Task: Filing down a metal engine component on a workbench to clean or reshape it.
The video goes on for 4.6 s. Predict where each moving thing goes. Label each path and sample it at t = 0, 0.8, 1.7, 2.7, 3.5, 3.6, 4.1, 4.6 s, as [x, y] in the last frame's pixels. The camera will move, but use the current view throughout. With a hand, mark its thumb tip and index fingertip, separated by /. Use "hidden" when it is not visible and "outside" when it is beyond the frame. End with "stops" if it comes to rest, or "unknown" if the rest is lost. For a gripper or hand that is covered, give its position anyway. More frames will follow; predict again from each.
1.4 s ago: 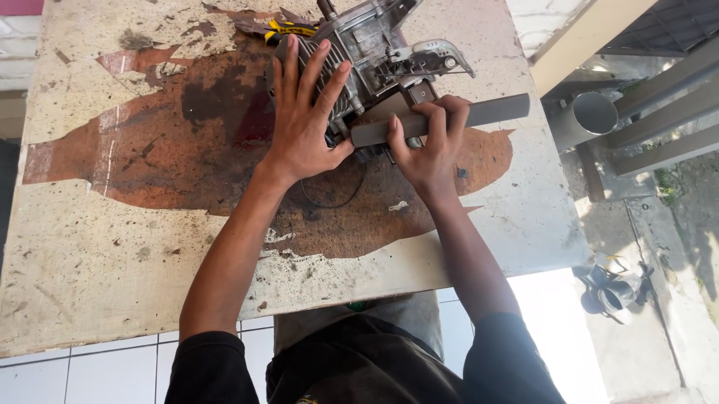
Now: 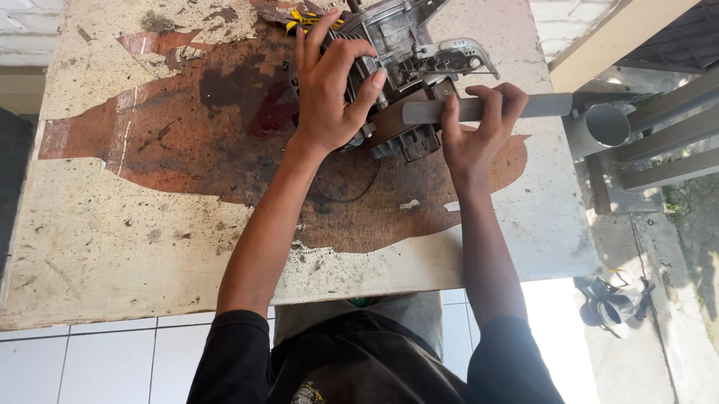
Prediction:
flat grey metal file: [488, 109] [479, 115] [490, 112] [458, 118] [462, 118] [470, 116] [494, 111] [491, 115]
right hand: [443, 97]/[464, 93] [438, 97]/[455, 92] [448, 92]/[464, 90] [427, 103]/[433, 92] [431, 101]/[435, 95] [433, 97]/[437, 92] [458, 93]/[455, 93] [464, 94]/[459, 93]

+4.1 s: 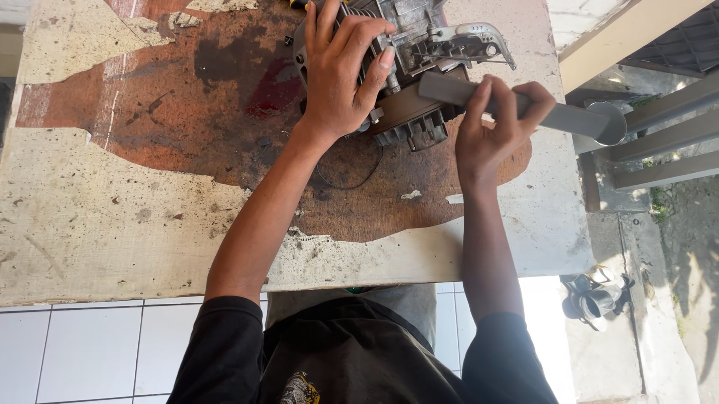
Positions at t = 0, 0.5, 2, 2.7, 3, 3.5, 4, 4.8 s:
flat grey metal file: [513, 105] [510, 109] [494, 104] [514, 107] [519, 114] [504, 109] [507, 105] [494, 99]
right hand: [478, 83]/[474, 83] [483, 85]/[478, 84] [469, 85]/[475, 86] [500, 84]/[507, 93] [504, 104]/[507, 107] [480, 89]/[482, 94] [483, 78]/[495, 86] [424, 98]/[452, 78]

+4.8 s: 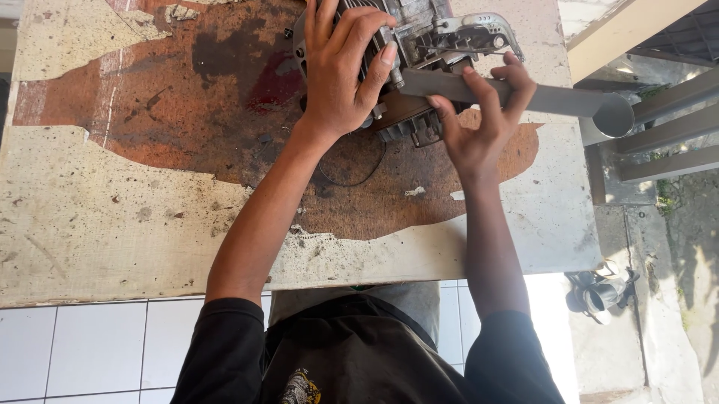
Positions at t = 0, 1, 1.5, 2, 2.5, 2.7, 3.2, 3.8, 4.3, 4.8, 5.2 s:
flat grey metal file: [500, 93] [506, 94] [474, 102] [506, 92] [484, 105] [515, 93] [524, 98] [481, 106] [514, 98] [525, 102] [487, 108]
left hand: [391, 50]/[394, 26] [373, 45]/[394, 26] [377, 58]/[395, 23] [403, 67]/[395, 27] [403, 64]/[389, 33] [408, 64]/[388, 33] [404, 59]/[388, 32] [405, 56]/[388, 29] [407, 58]/[387, 32] [407, 60]/[388, 32] [376, 46]/[387, 31]
right hand: [428, 92]/[457, 71] [432, 91]/[458, 72] [407, 103]/[430, 82] [429, 95]/[458, 73] [418, 101]/[445, 82] [444, 90]/[472, 74] [477, 80]/[483, 79] [432, 103]/[440, 102] [458, 93]/[466, 92] [471, 90]/[480, 92] [437, 95]/[448, 92]

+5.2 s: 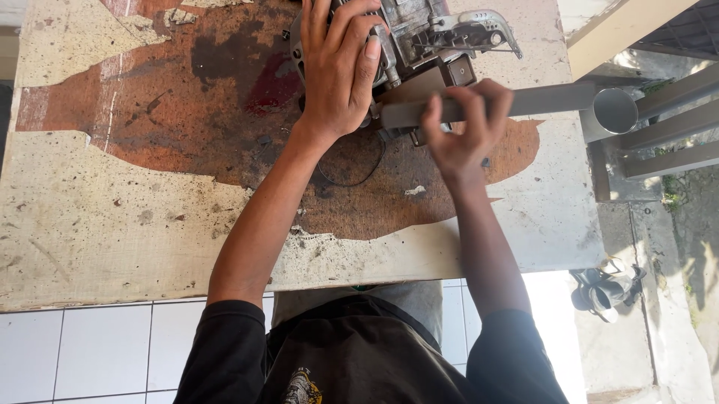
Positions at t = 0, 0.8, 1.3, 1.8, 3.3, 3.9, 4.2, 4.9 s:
flat grey metal file: [488, 105] [445, 152] [375, 152] [378, 173] [376, 198] [375, 183] [368, 180] [368, 180]
left hand: [374, 46]/[385, 30] [355, 40]/[394, 36] [355, 44]/[390, 33] [378, 49]/[383, 34] [368, 51]/[375, 43] stops
right hand: [436, 93]/[448, 90] [410, 151]/[415, 113] [358, 170]/[377, 127] [368, 176]/[379, 142] [365, 189]/[374, 153] [363, 177]/[375, 145] stops

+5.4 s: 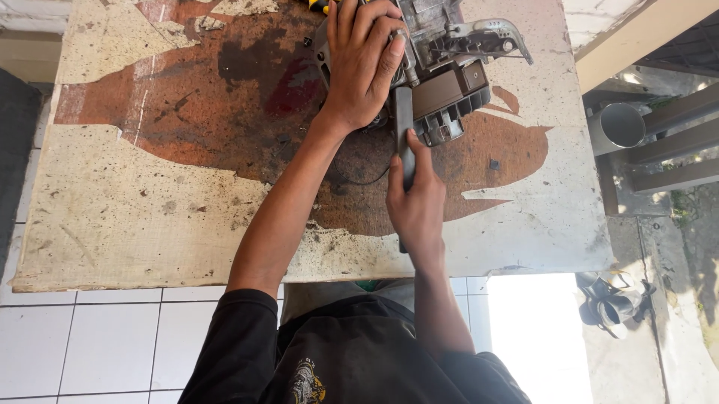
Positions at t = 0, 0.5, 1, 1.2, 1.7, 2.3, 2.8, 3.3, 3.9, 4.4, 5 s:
flat grey metal file: [406, 169] [403, 183] [404, 169] [408, 186] [403, 164] [406, 172] [404, 166] [405, 180] [405, 169] [407, 179] [408, 172]
left hand: [401, 45]/[406, 40] [400, 47]/[406, 39] [401, 48]/[406, 42] [399, 46]/[404, 41] [401, 48]/[413, 31] [398, 49]/[399, 57] [401, 42]/[408, 32] stops
right hand: [397, 164]/[408, 138] [395, 175]/[407, 152] [395, 166]/[407, 139] [396, 181]/[407, 155] [396, 171]/[409, 132] [397, 173]/[411, 137] stops

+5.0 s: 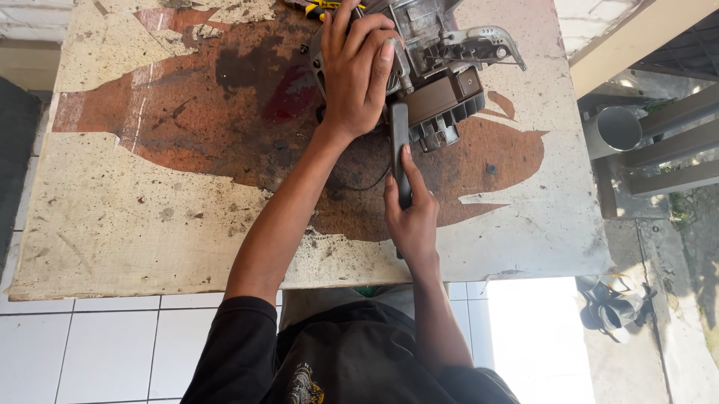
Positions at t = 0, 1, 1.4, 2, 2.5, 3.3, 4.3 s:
flat grey metal file: [402, 181] [398, 178] [396, 173] [384, 186] stops
left hand: [388, 52]/[400, 43] [386, 53]/[398, 45] [385, 52]/[398, 44] [383, 54]/[397, 49] [385, 54]/[399, 48] [395, 46]/[394, 61] [393, 45]/[391, 61]
right hand: [392, 182]/[405, 149] [390, 181]/[403, 150] [387, 178]/[402, 146] [373, 186]/[388, 155] stops

